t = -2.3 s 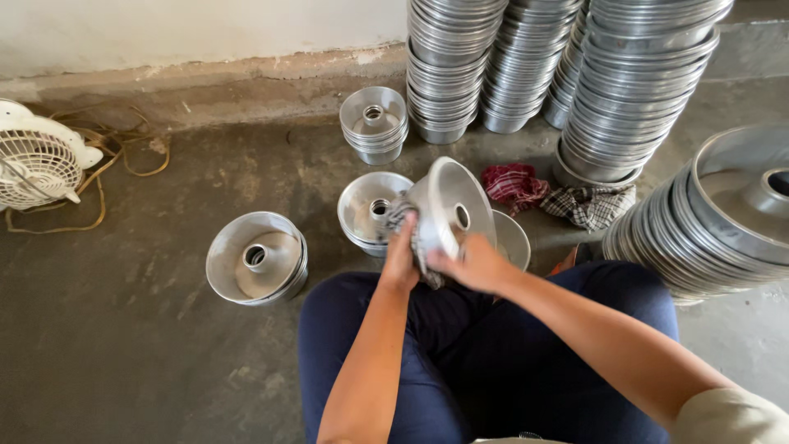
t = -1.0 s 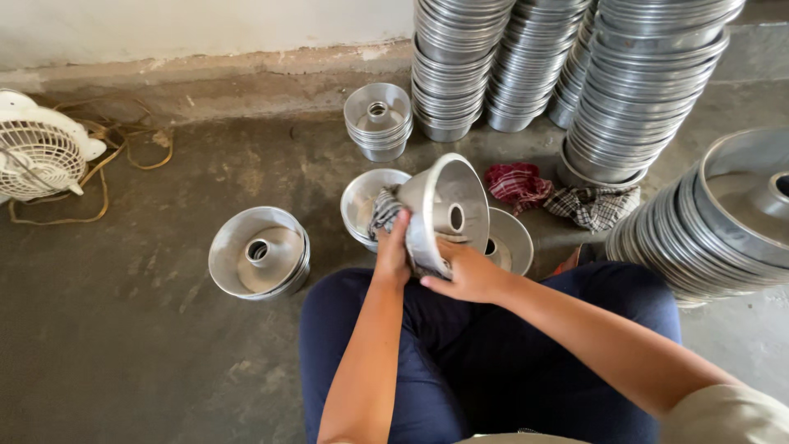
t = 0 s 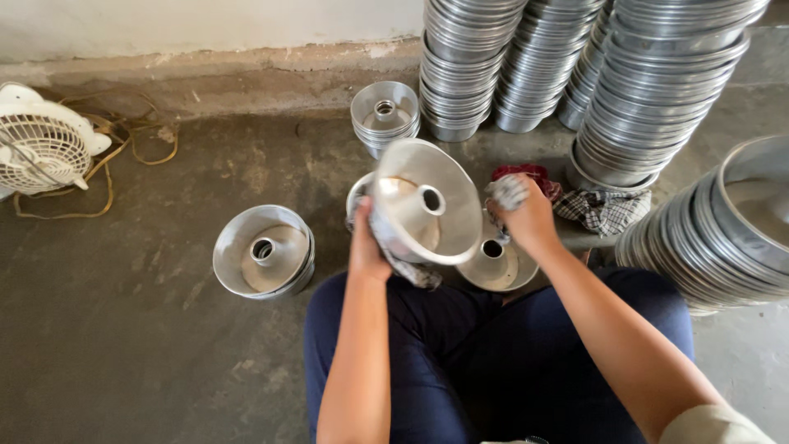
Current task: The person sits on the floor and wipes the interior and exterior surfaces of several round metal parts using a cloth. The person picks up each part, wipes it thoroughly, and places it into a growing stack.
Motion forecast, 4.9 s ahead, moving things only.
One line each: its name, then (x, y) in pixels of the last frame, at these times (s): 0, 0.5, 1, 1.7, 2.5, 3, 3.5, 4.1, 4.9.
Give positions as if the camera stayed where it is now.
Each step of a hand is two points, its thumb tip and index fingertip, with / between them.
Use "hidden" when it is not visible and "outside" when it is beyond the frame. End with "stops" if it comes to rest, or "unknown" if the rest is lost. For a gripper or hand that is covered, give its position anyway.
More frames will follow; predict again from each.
aluminum tube cake pan: (425, 203) (337, 210) (248, 246) stops
aluminum tube cake pan: (357, 197) (357, 197) (357, 197) (357, 197) (374, 205) (375, 191) (464, 180) (492, 224) (488, 196)
black and white checkered cloth: (407, 268) (342, 274) (152, 328) (243, 253) (358, 259) (358, 255) (448, 252) (458, 279) hidden
black and white checkered cloth: (507, 194) (407, 213) (306, 241) (353, 218) (426, 226) (429, 222) (519, 219) (504, 200) (531, 213)
left hand: (363, 199)/(392, 192) (264, 226)/(291, 209) (191, 292)/(183, 300) (273, 238)/(264, 253) (343, 218)/(329, 214) (341, 204)/(330, 201) (437, 192)/(426, 192) (468, 235)/(446, 220) (474, 240)/(448, 182)
right hand: (492, 204)/(502, 190) (384, 211)/(383, 205) (287, 237)/(309, 236) (334, 198)/(359, 205) (410, 214)/(426, 201) (416, 195)/(420, 193) (515, 187)/(538, 184) (470, 236)/(462, 208) (546, 199)/(546, 193)

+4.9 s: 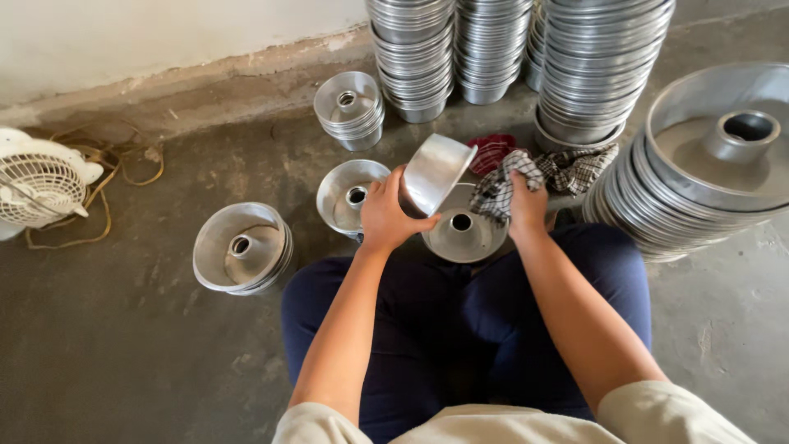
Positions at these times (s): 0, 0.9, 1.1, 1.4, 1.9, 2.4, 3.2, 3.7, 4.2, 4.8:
aluminum tube cake pan: (435, 176) (431, 200) (428, 188) (430, 200) (422, 187) (435, 199) (413, 192) (429, 207) stops
black and white checkered cloth: hidden hidden hidden hidden hidden (413, 253) (415, 246) (387, 222) (390, 225) (393, 229)
black and white checkered cloth: (503, 186) (464, 182) (454, 181) (456, 223) (417, 223) (430, 226) (479, 192) (438, 151) (449, 184) (454, 167)
left hand: (437, 220)/(404, 166) (423, 218)/(397, 192) (420, 208)/(391, 182) (432, 220)/(397, 187) (404, 204)/(385, 192) (375, 193)/(388, 191) (374, 197)/(386, 190) (419, 200)/(426, 204) (397, 200)/(412, 200) (440, 217)/(437, 217)
right hand: (515, 171)/(515, 164) (422, 195)/(423, 184) (420, 202)/(416, 188) (437, 191)/(439, 190) (403, 208)/(410, 206) (443, 246)/(431, 226) (454, 202)/(458, 181) (426, 175)/(425, 141) (445, 170)/(451, 195) (442, 185)/(433, 166)

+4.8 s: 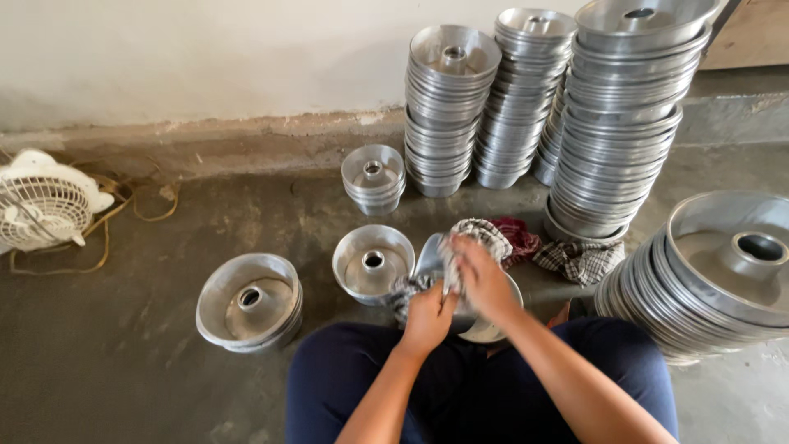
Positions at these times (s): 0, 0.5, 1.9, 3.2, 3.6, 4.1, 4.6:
aluminum tube cake pan: (444, 277) (449, 291) (421, 268) (284, 265) (228, 287) (245, 290) (245, 290)
black and white checkered cloth: (407, 296) (429, 336) (414, 322) (261, 345) (208, 389) (254, 346) (304, 303)
black and white checkered cloth: (475, 244) (487, 253) (466, 276) (347, 290) (288, 309) (373, 277) (412, 277)
left hand: (456, 290)/(452, 289) (413, 272)/(426, 273) (378, 262)/(389, 255) (216, 297)/(218, 294) (170, 336)/(155, 334) (309, 277)/(298, 269) (328, 269)/(326, 270)
right hand: (462, 259)/(454, 240) (483, 261)/(479, 240) (468, 258)/(463, 242) (320, 253)/(325, 239) (251, 280)/(261, 255) (348, 239)/(357, 235) (397, 254)/(410, 246)

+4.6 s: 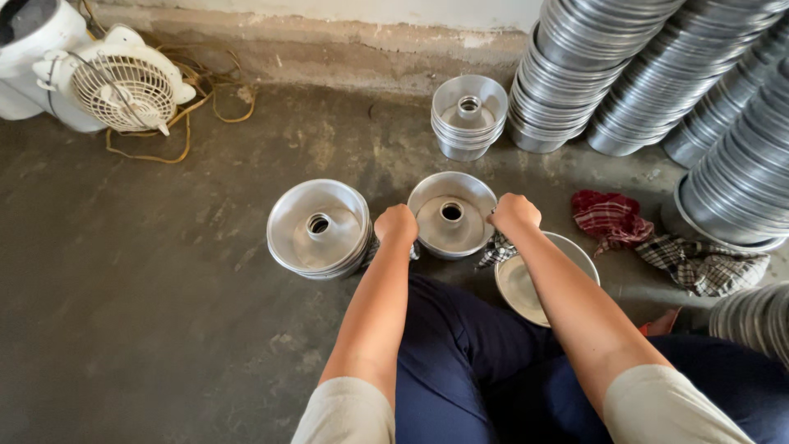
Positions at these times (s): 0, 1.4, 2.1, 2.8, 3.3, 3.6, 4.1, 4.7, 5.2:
aluminum tube cake pan: (452, 212) (598, 219) (588, 228) (592, 260) (592, 272) (594, 271) (582, 263) (573, 250) (587, 242)
black and white checkered cloth: (376, 250) (493, 273) (511, 288) (519, 299) hidden hidden hidden (506, 299) (515, 300)
black and white checkered cloth: (498, 249) (635, 258) (650, 231) (578, 230) (569, 237) (590, 314) (571, 262) (567, 285) (565, 315)
left hand: (407, 220)/(404, 221) (534, 261)/(526, 197) (529, 236)/(513, 219) (539, 245)/(529, 232) (555, 270)/(522, 233) (556, 270)/(525, 230) (549, 267)/(515, 225) (527, 250)/(498, 214) (537, 253)/(511, 216)
right hand: (487, 220)/(503, 214) (638, 230)/(648, 222) (686, 199)/(690, 206) (578, 218)/(594, 192) (552, 241)/(560, 224) (556, 247)/(561, 218) (567, 230)/(575, 215) (572, 267)/(566, 256) (537, 252)/(515, 253)

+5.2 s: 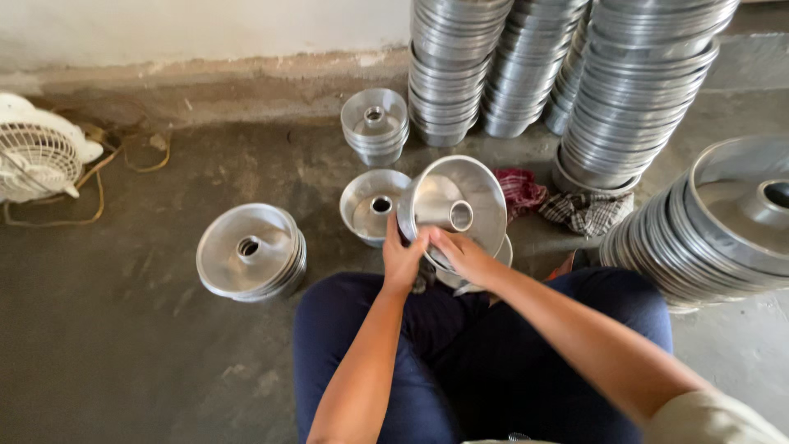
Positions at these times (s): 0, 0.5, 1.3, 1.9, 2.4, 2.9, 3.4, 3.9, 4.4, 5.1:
aluminum tube cake pan: (454, 212) (451, 240) (470, 231) (448, 228) (453, 238) (452, 234) (429, 222) (451, 238) (431, 226) (432, 225)
black and white checkered cloth: (423, 280) (422, 281) (422, 283) (421, 280) (404, 266) (415, 290) (444, 288) (440, 287) (435, 287) (453, 287)
black and white checkered cloth: (467, 282) (490, 210) (464, 273) (478, 181) (459, 199) (485, 189) (472, 216) (477, 220) (482, 224) (486, 200)
left hand: (430, 234)/(406, 208) (431, 244)/(413, 214) (421, 222)/(419, 222) (421, 225)/(428, 219) (455, 241)/(451, 240) (404, 221)/(418, 220) (407, 227)/(419, 219) (430, 228)/(437, 231) (406, 221)/(417, 220) (382, 218)/(397, 208)
right hand: (432, 234)/(418, 239) (468, 243)/(454, 211) (464, 294)/(450, 268) (468, 207)/(482, 190) (464, 203)/(462, 199) (502, 178)/(481, 184) (444, 235)/(448, 205) (467, 252)/(460, 238) (501, 208)/(484, 205) (499, 200)/(482, 197)

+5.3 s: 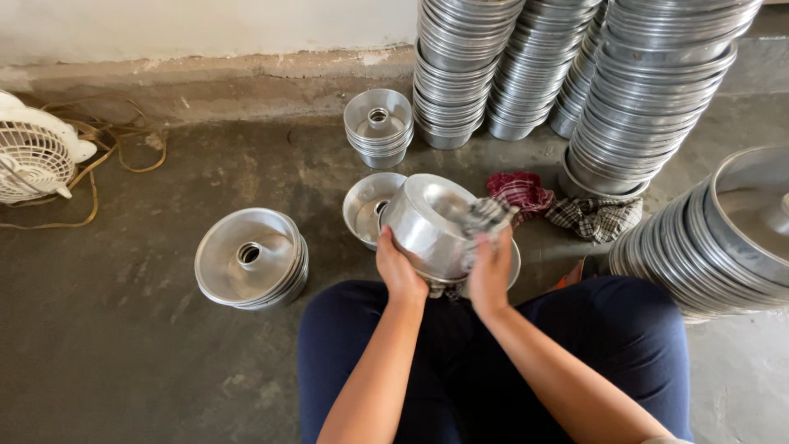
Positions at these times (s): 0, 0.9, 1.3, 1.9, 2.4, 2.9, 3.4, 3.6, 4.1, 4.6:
aluminum tube cake pan: (434, 227) (364, 181) (221, 216) (226, 250) stops
black and white checkered cloth: (444, 290) (338, 247) (314, 260) (345, 249) (314, 278) (312, 281) (312, 276) (314, 275) (323, 265) (325, 268)
black and white checkered cloth: (487, 218) (435, 178) (295, 198) (373, 173) (419, 204) (422, 209) (424, 207) (427, 208) (436, 215) (441, 214)
left hand: (387, 227)/(400, 217) (304, 225)/(304, 217) (279, 257)/(280, 250) (320, 220)/(323, 219) (339, 226)/(341, 229) (340, 231)/(339, 232) (341, 224)/(334, 222) (339, 221)/(334, 216) (342, 212)/(338, 209) (358, 216)/(340, 205)
right hand: (480, 231)/(480, 218) (422, 174)/(435, 154) (282, 200)/(291, 188) (357, 159)/(375, 149) (415, 215)/(426, 205) (416, 205)/(427, 199) (417, 203)/(426, 197) (421, 201)/(429, 196) (424, 208)/(432, 199) (430, 206)/(440, 186)

